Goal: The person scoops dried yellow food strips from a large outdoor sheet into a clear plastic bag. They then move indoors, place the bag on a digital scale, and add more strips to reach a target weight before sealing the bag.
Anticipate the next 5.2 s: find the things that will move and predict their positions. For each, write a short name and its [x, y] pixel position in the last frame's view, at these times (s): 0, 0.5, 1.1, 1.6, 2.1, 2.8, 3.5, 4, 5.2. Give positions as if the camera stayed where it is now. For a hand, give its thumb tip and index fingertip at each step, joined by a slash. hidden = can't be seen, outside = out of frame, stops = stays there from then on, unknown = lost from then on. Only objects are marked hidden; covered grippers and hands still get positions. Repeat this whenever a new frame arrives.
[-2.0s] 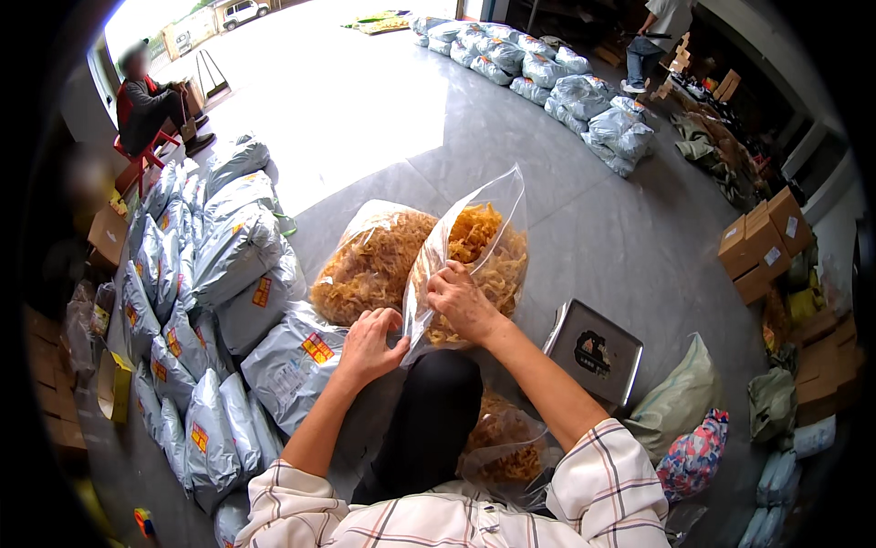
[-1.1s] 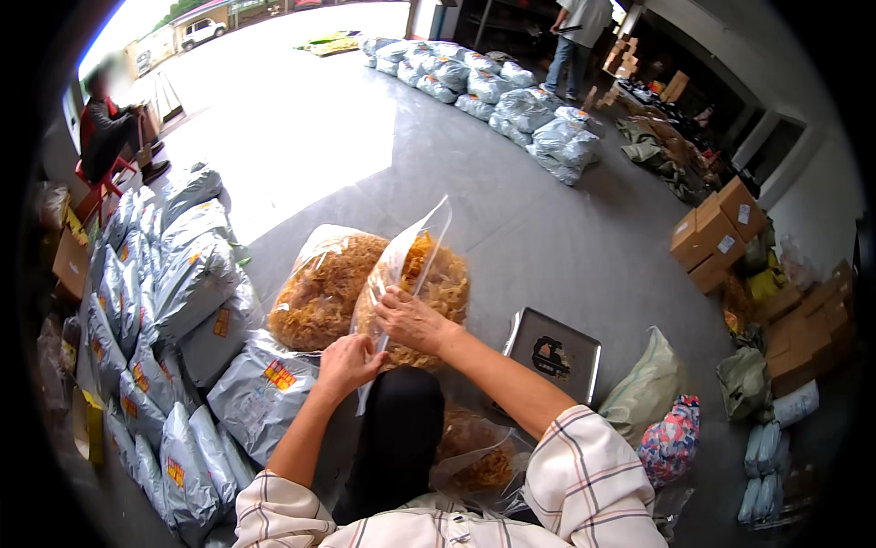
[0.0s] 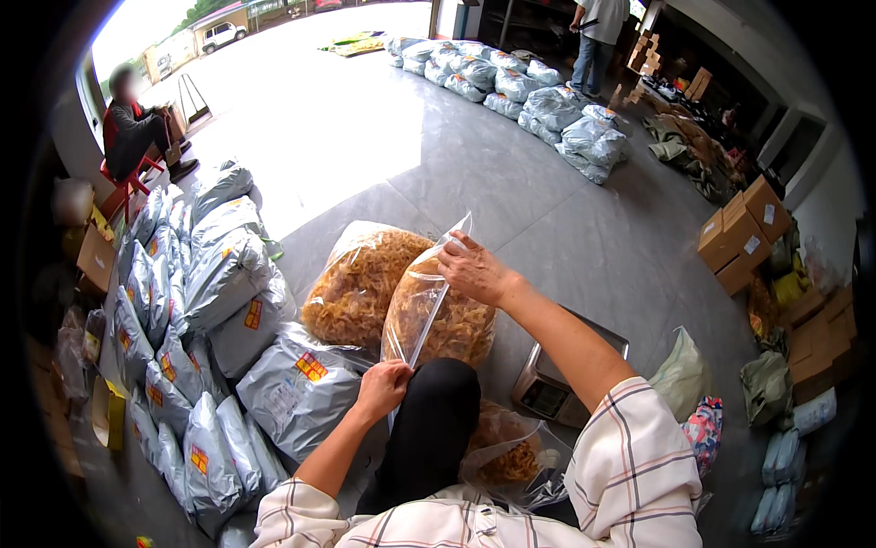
large clear zip bag full of yellow strips: [438, 312] [436, 314] [434, 311] [444, 298] stops
partly filled clear zip bag of yellow strips: [509, 449] [509, 449] [509, 449] [509, 449] [510, 459] [607, 387] [612, 338] stops
left hand: [409, 375]/[410, 376] [403, 381]/[403, 382] [397, 386]/[394, 388] [399, 344]/[394, 349] [484, 452]/[487, 427] [617, 309]/[608, 314] [597, 298]/[573, 273] [457, 343]/[448, 357] [443, 341]/[434, 347]
right hand: [452, 271]/[448, 267] [446, 281]/[448, 282] [476, 218]/[478, 227] [541, 326]/[550, 308] [542, 482]/[560, 464] [713, 363]/[708, 352] [677, 354]/[686, 347] [631, 433]/[642, 421] [618, 445]/[619, 437]

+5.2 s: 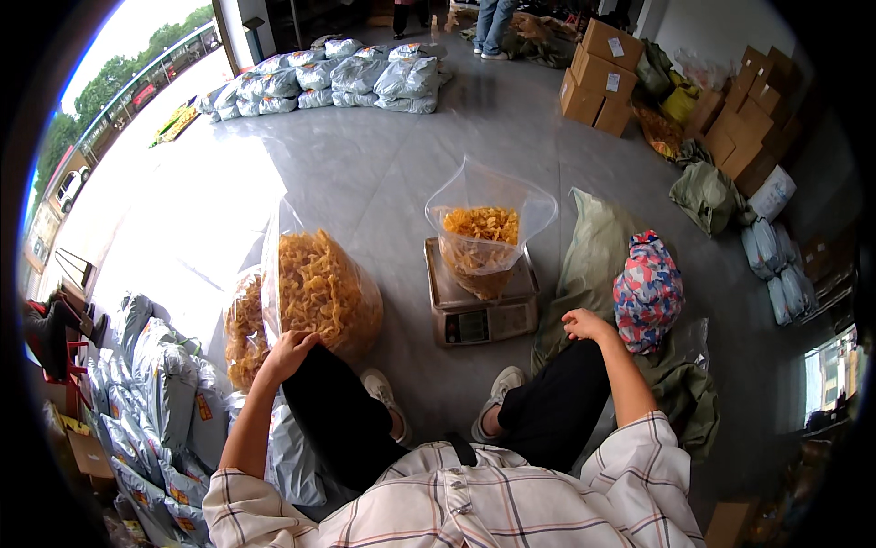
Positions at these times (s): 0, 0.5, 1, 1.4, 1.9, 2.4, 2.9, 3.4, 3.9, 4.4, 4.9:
white printed paper label: hidden hidden hidden hidden hidden outside outside [277, 17] [216, 35] [145, 85] [105, 119]
left hand: [316, 335]/[318, 344] [315, 376]/[311, 354] [316, 381]/[330, 370] [319, 368]/[331, 358] [347, 406]/[329, 403] [240, 392]/[250, 391] [161, 404]/[173, 410] [178, 206]/[188, 221] [189, 41]/[199, 50] [135, 90]/[144, 88] [100, 121]/[102, 121]
right hand: [564, 329]/[562, 320] [572, 361]/[575, 333] [568, 381]/[552, 365] [571, 340]/[558, 344] [570, 360]/[571, 350] [451, 83]/[475, 101] outside [284, 16]/[272, 26] [219, 27]/[214, 37] [152, 73]/[153, 78] [109, 107]/[110, 110]

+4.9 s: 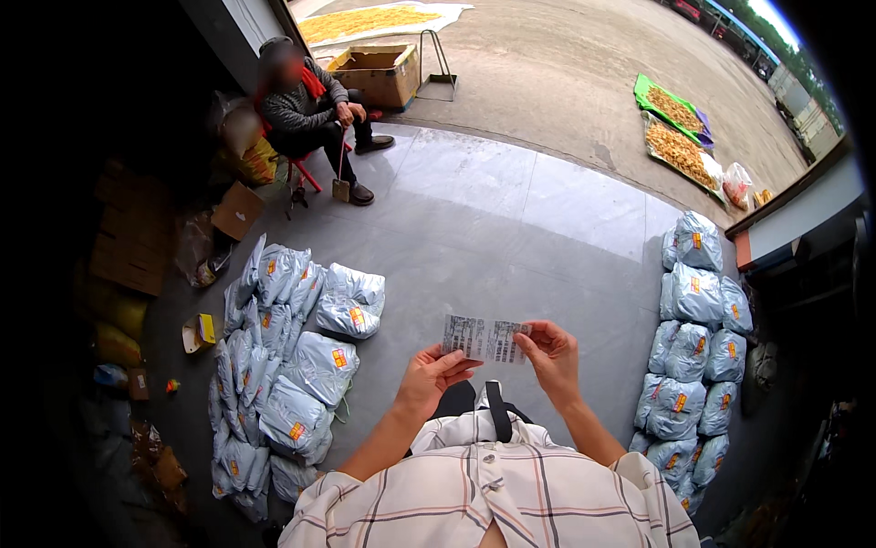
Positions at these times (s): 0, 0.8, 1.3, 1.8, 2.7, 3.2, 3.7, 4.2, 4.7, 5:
white printed paper label: [486, 340] [483, 209] [469, 262] [468, 346] [515, 365] [521, 362] [468, 510] [511, 232] [537, 114] [548, 49]
left hand: [459, 354]/[468, 349] [478, 213]/[477, 218] [472, 272]/[469, 264] [476, 353]/[461, 348] [524, 374]/[512, 366] [525, 375]/[521, 365] [461, 527]/[460, 538] [511, 240]/[515, 237] [532, 119]/[534, 120] [542, 51]/[546, 51]
right hand: [518, 336]/[519, 330] [480, 183]/[471, 177] [470, 179]/[449, 180] [507, 223]/[500, 231] [525, 259]/[522, 267] [522, 264]/[519, 275] [514, 265]/[509, 275] [540, 199]/[522, 192] [584, 111]/[576, 104] [592, 99]/[588, 98]

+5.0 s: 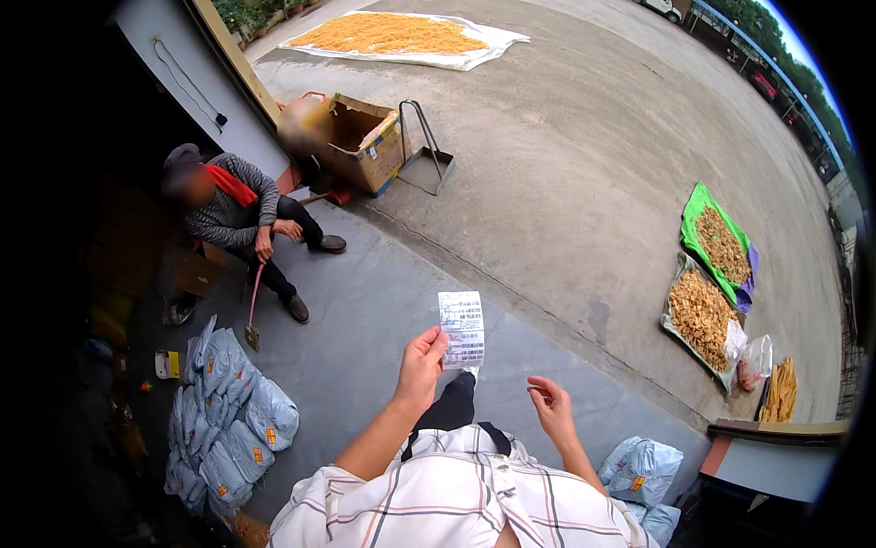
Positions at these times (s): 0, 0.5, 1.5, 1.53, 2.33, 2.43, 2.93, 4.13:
white printed paper label: [461, 329] [523, 210] [540, 123] [538, 118] [494, 73] [493, 69] [486, 54] [447, 25]
left hand: [445, 333]/[459, 329] [507, 213]/[517, 212] [529, 126]/[537, 126] [527, 122]/[534, 121] [487, 76]/[492, 75] [486, 71]/[492, 71] [479, 55]/[483, 56] [441, 26]/[443, 26]
right hand: [531, 390]/[530, 380] [563, 312]/[562, 303] [572, 212]/[567, 206] [569, 205]/[565, 200] [529, 140]/[524, 138] [528, 129]/[522, 129] [522, 105]/[516, 106] [486, 61]/[481, 62]

